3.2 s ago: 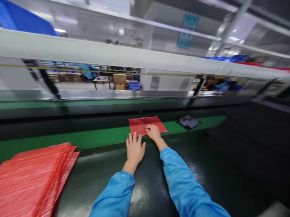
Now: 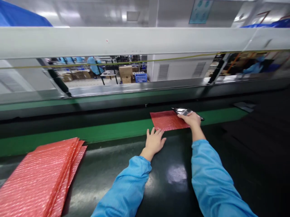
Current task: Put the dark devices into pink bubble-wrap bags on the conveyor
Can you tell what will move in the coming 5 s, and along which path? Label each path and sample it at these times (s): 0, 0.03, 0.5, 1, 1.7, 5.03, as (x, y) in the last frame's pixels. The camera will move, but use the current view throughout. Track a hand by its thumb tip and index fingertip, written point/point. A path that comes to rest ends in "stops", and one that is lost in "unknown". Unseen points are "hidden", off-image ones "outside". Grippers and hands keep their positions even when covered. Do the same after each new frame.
dark flat device: (187, 113) (186, 113) (183, 115) (177, 116) (170, 118) (125, 133)
left hand: (165, 139)/(164, 132) (165, 139)/(164, 132) (165, 139)/(165, 132) (165, 139)/(164, 133) (164, 139)/(163, 134) (50, 137)/(55, 132)
right hand: (178, 116)/(186, 117) (178, 116)/(186, 117) (173, 117)/(181, 117) (167, 118)/(175, 118) (160, 119)/(168, 119) unknown

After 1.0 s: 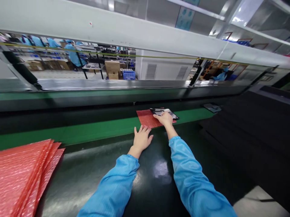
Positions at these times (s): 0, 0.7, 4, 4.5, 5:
dark flat device: (164, 113) (157, 115) (113, 131) stops
pink bubble-wrap bag: hidden hidden outside (94, 170) (127, 153)
left hand: (152, 135)/(152, 130) (152, 135)/(151, 130) (8, 140)/(17, 133) (136, 144)/(138, 145) (147, 157)/(150, 147)
right hand: (154, 115)/(161, 115) (148, 116)/(155, 116) unknown

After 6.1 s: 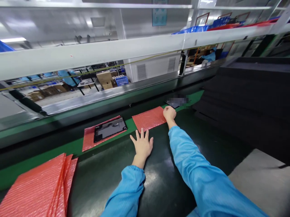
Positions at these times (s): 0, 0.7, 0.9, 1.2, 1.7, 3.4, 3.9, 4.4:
pink bubble-wrap bag: (149, 119) (146, 115) (146, 115) (146, 115) (146, 115) (140, 113) (143, 113) (141, 117)
dark flat device: (176, 102) (170, 103) (171, 103) (167, 104) (161, 106) hidden (135, 106) (136, 115)
left hand: (152, 138)/(147, 131) (150, 133)/(145, 127) (149, 132)/(144, 126) (149, 132)/(144, 126) (149, 131)/(143, 126) (150, 126)/(145, 122) (156, 124)/(151, 120) (148, 133)/(148, 134)
right hand: (166, 109)/(165, 109) (170, 110)/(174, 108) (168, 111)/(171, 110) (166, 111)/(171, 110) (163, 112)/(167, 113) unknown

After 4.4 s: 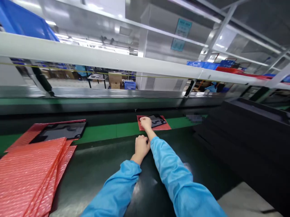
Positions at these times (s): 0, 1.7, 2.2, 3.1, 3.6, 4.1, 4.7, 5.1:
dark flat device: (156, 121) (117, 124) stops
pink bubble-wrap bag: hidden (13, 180) (40, 140) (135, 140) (143, 130) (145, 125) (142, 126) (143, 126)
left hand: (148, 140)/(148, 142) (55, 143)/(60, 143) (69, 119)/(75, 117) (151, 157)/(154, 159) (146, 149)/(148, 147) (130, 142)/(133, 140) (142, 141)/(145, 135) (140, 139)/(144, 137)
right hand: (141, 120)/(140, 121) (137, 124)/(139, 126) (137, 124)/(140, 127) (139, 129)/(138, 129) (150, 126)/(151, 124) (152, 126)/(151, 126) (147, 127)/(150, 132) (161, 123)/(161, 123)

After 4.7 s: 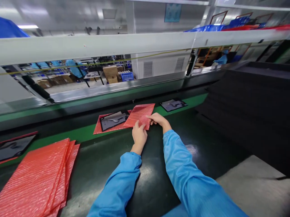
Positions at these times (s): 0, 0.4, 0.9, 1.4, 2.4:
dark flat device: (173, 105) (173, 105) (173, 105) (173, 105) (170, 98)
left hand: (142, 131)/(144, 124) (140, 128)/(144, 126) (139, 128)/(143, 127) (137, 126)/(141, 125) (132, 121)/(135, 121)
right hand: (146, 116)/(150, 120) (161, 109)/(161, 110) (152, 105)/(157, 105) (152, 106)/(157, 105) (164, 85)/(168, 91)

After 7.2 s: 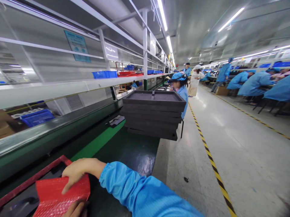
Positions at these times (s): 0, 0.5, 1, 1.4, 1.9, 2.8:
pink bubble-wrap bag: (61, 195) (69, 190) (76, 180) (78, 176) (73, 178) (65, 171)
dark flat device: (116, 121) (116, 121) (116, 121) (116, 121) (116, 121) (102, 128)
right hand: (62, 194)/(69, 184) (89, 162)/(92, 160) (100, 155)/(103, 153) (101, 154)/(103, 153) (97, 147)/(101, 148) (96, 141)/(102, 134)

